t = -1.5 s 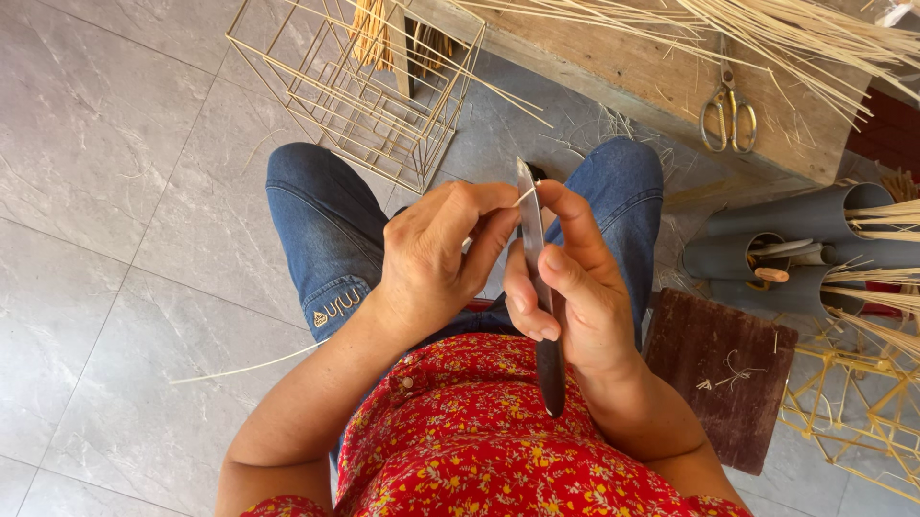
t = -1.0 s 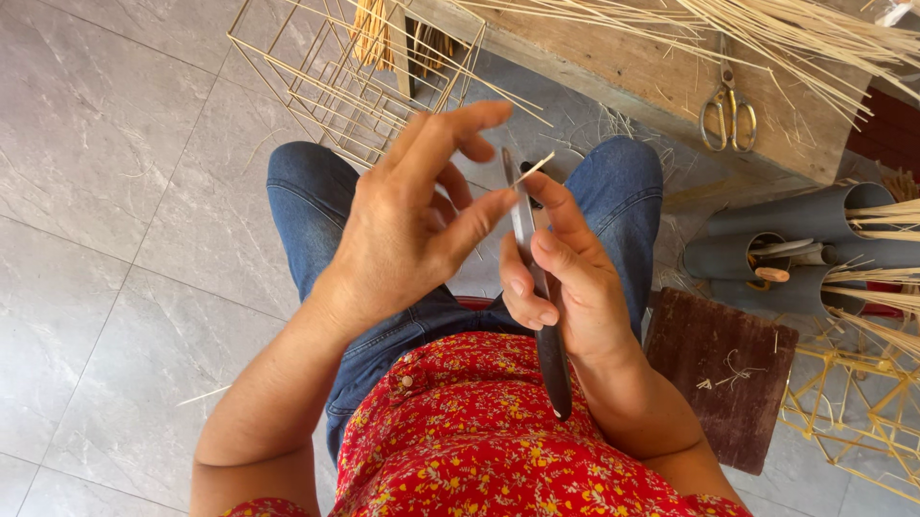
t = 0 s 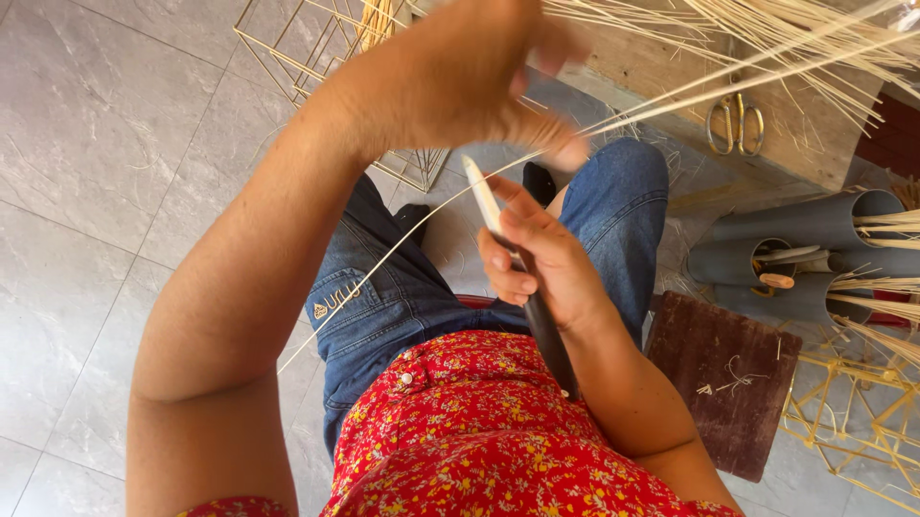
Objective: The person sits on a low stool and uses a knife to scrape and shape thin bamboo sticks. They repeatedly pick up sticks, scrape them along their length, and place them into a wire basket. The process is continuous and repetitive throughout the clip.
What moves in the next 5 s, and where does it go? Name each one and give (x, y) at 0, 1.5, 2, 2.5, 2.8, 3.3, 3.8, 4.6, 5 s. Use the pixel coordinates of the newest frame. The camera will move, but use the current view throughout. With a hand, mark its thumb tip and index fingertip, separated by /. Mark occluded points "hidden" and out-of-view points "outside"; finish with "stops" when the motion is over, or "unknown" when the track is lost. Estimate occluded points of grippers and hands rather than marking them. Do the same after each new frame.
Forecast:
knife with black handle: (523, 276) (513, 274) (510, 289) (567, 265) (608, 262) (578, 270) (568, 253) (584, 236) (584, 231)
split thin bamboo strip: (575, 136) hidden hidden (380, 73) (344, 84) (339, 95) (344, 115) (372, 154) (371, 159)
right hand: (509, 215)/(482, 185) (490, 214)/(469, 193) (478, 233)/(460, 217) (569, 213)/(541, 207) (623, 225)/(597, 199) (577, 254)/(580, 180) (562, 237)/(574, 168) (583, 212)/(597, 162) (574, 226)/(602, 169)

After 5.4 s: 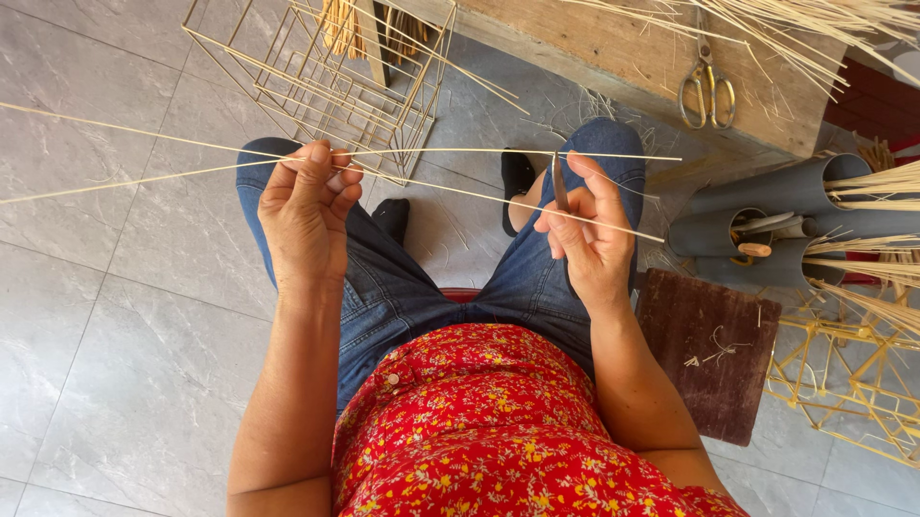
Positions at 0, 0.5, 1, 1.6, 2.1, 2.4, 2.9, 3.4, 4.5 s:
knife with black handle: (563, 215) (566, 219) (567, 230) (568, 217) (584, 218) (640, 189) (547, 203) (541, 208) (533, 159)
split thin bamboo strip: (339, 158) (345, 160) (344, 168) (331, 169) (306, 154) (286, 127) (313, 103) (316, 69) (459, 101)
left hand: (314, 150)/(323, 149) (321, 152)/(329, 151) (321, 161)/(331, 158) (300, 161)/(313, 160) (279, 142)/(285, 142) (264, 109)/(267, 111) (295, 77)/(308, 84) (296, 30)/(311, 47) (466, 44)/(485, 67)
right hand: (554, 213)/(573, 158) (558, 209)/(577, 149) (566, 207)/(571, 152) (557, 221)/(575, 167) (580, 229)/(592, 162) (596, 195)/(602, 171) (511, 218)/(515, 219) (506, 228)/(513, 209) (496, 163)/(502, 172)

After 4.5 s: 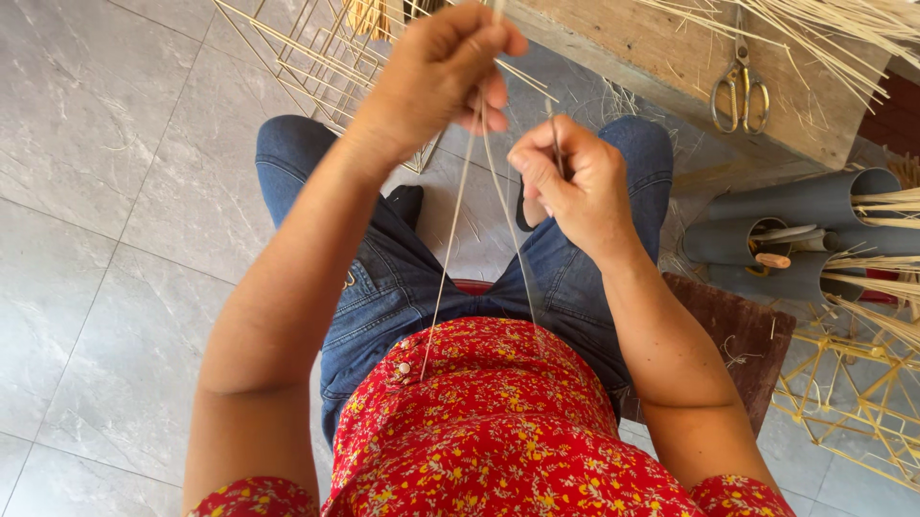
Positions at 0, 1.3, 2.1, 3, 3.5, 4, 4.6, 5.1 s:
knife with black handle: (558, 151) (675, 99) (813, 225) (457, 63) (456, 16) (447, 1) (458, 8) (576, 121)
split thin bamboo strip: (486, 86) (542, 116) (370, 115) outside outside outside outside outside
left hand: (497, 25)/(515, 51) (525, 118)/(546, 133) (328, 144)/(352, 142) outside outside (318, 24)/(326, 5) (320, 25)/(331, 4) (433, 75)/(449, 51)
right hand: (519, 153)/(525, 163) (645, 80)/(649, 104) (839, 202)/(853, 191) (433, 74)/(446, 60) (405, 4)/(420, 1) outside outside (563, 62)/(542, 74)

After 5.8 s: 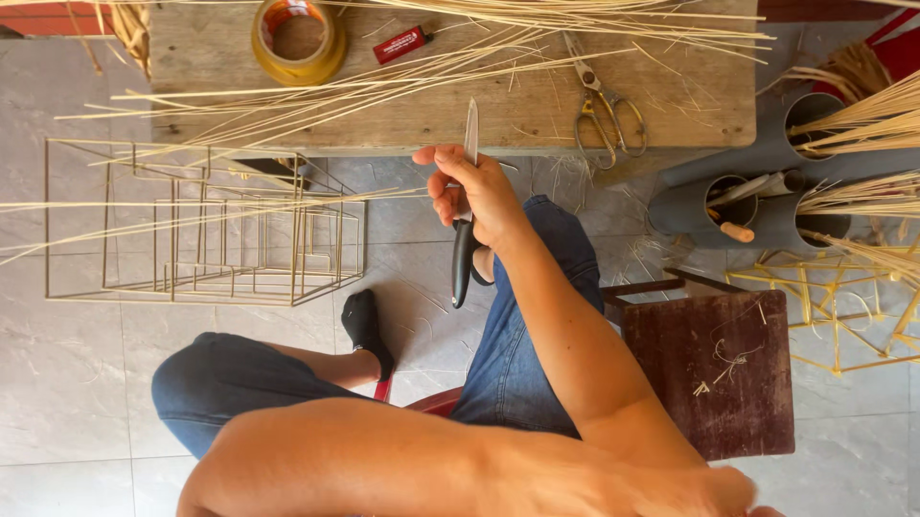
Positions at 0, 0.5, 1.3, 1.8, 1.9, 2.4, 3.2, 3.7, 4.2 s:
knife with black handle: (466, 205) (465, 194) (452, 189) (439, 194) (437, 195) (436, 197) (457, 238) (421, 383) (424, 390)
thin bamboo stick: hidden hidden hidden hidden hidden outside (315, 145) (364, 327) (354, 378)
left hand: (586, 446)/(611, 443) outside outside outside outside outside (236, 273)/(252, 265) (302, 452)/(320, 437) (316, 449)/(328, 426)
right hand: (437, 145)/(417, 153) (456, 122)/(433, 128) (432, 124)/(411, 133) (416, 129)/(396, 139) (416, 131)/(396, 139) (415, 129)/(393, 139) (448, 159)/(418, 155) (378, 369)/(358, 313) (385, 373)/(374, 332)

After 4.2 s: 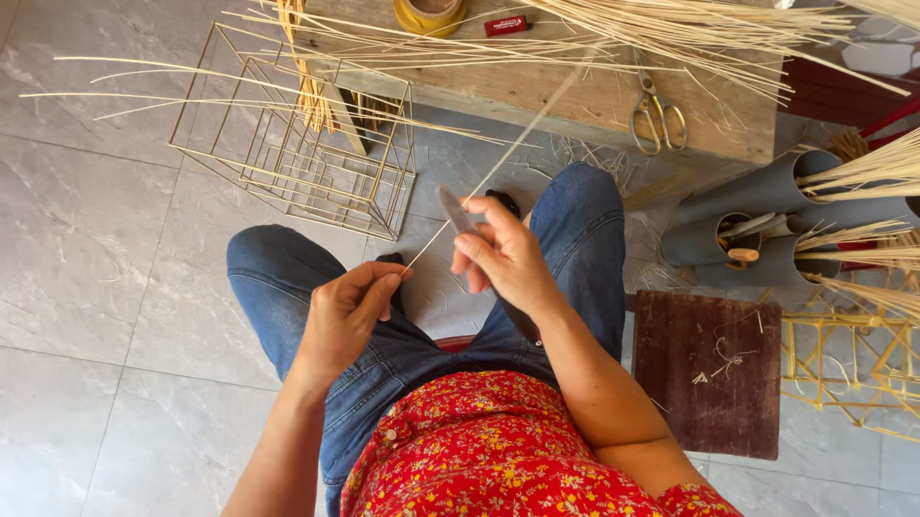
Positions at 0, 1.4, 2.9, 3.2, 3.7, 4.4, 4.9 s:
knife with black handle: (489, 264) (464, 290) (482, 278) (511, 257) (510, 258) (492, 270) (460, 282)
thin bamboo stick: (438, 233) (447, 209) (461, 216) (491, 196) (503, 189) (487, 196) (459, 217)
left hand: (394, 282)/(403, 273) (373, 272)/(380, 269) (402, 272)/(413, 257) (382, 283)/(392, 278) (388, 287)/(398, 285) (407, 266)/(418, 257) (397, 273)/(402, 272)
right hand: (463, 237)/(460, 206) (448, 273)/(436, 219) (460, 258)/(445, 218) (488, 235)/(476, 197) (490, 229)/(475, 208) (474, 244)/(458, 211) (445, 264)/(427, 233)

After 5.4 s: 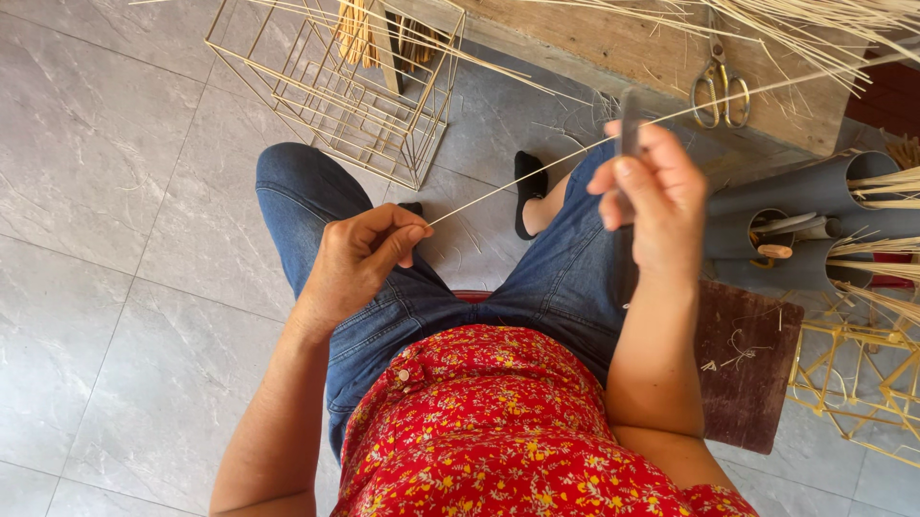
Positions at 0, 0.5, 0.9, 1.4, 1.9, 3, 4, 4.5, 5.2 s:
knife with black handle: (627, 194) (550, 224) (522, 233) (551, 221) (592, 216) (513, 232) (534, 232) (586, 215) (617, 207)
thin bamboo stick: (561, 159) (537, 162) (530, 166) (496, 191) (472, 221) (474, 205) (480, 207) (483, 207) (415, 237)
left hand: (420, 229)/(427, 230) (460, 217)/(470, 209) (449, 220)/(453, 217) (444, 229)/(448, 228) (431, 247)/(439, 247) (443, 231)/(451, 225) (459, 227)/(468, 228) (417, 244)/(429, 242) (396, 246)/(404, 244)
right hand: (620, 157)/(615, 129) (537, 197)/(525, 161) (504, 216)/(491, 179) (533, 190)/(521, 167) (574, 183)/(571, 135) (500, 213)/(488, 186) (518, 205)/(506, 185) (570, 178)/(557, 160) (610, 164)/(600, 142)

